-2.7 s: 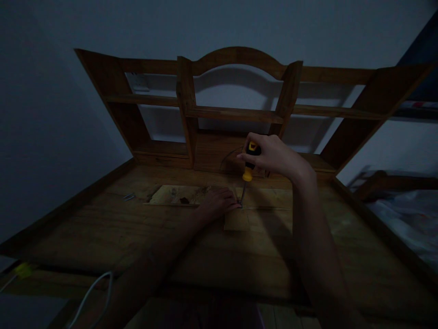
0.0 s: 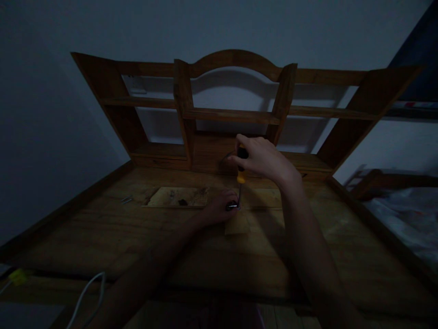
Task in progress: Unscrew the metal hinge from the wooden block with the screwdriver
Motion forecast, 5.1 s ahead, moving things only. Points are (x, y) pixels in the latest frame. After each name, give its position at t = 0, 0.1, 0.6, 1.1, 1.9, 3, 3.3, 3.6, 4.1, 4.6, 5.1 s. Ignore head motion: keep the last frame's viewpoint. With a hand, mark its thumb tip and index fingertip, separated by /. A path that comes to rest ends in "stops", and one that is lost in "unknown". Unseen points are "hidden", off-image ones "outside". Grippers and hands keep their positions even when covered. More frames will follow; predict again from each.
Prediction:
yellow and black screwdriver: (241, 175) (241, 175) (241, 176) (240, 174) (241, 154) (266, 219) (253, 229) (258, 235) stops
small wooden block with metal hinge: (236, 221) (237, 221) (237, 221) (237, 221) (234, 209) (224, 192) (224, 191) (228, 198) (233, 195) (239, 203) (236, 196)
left hand: (238, 209)/(241, 207) (238, 209)/(240, 208) (240, 210)/(240, 208) (239, 209)/(240, 208) (238, 196)/(237, 195) (226, 181)/(227, 180) (227, 182)/(228, 181) (233, 187)/(234, 187) (239, 186)/(237, 185) (241, 197)/(239, 196) (234, 188)/(235, 188)
right hand: (235, 158)/(238, 153) (237, 160)/(236, 154) (236, 163)/(233, 155) (234, 164)/(234, 154) (250, 148)/(247, 139) (279, 218)/(285, 222) (259, 233)/(263, 224) (250, 216)/(256, 204) (231, 209)/(227, 182) (233, 221)/(228, 191) (229, 209)/(238, 181)

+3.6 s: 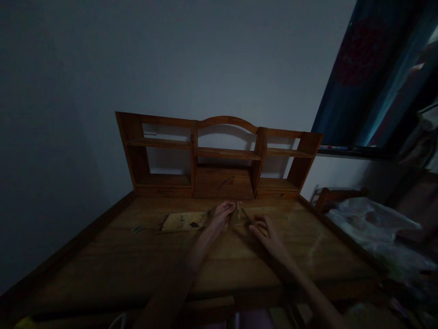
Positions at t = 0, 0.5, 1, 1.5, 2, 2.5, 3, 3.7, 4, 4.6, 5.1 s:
small wooden block with metal hinge: (232, 215) (236, 212) (242, 216) (239, 212) (240, 213) stops
left hand: (236, 205)/(235, 206) (240, 204)/(237, 204) (244, 212)/(242, 211) (237, 206)/(236, 207) (236, 205)/(236, 212) (236, 206)/(237, 211) (236, 206)/(236, 210) (238, 209)/(239, 209) (238, 208)/(239, 210) (238, 209)/(238, 212) (238, 208)/(238, 213)
right hand: (253, 225)/(254, 217) (238, 222)/(230, 202) (242, 230)/(232, 208) (235, 223)/(239, 200) (236, 223)/(239, 201) (236, 223)/(238, 202) (236, 224)/(238, 203) (236, 226)/(237, 206) stops

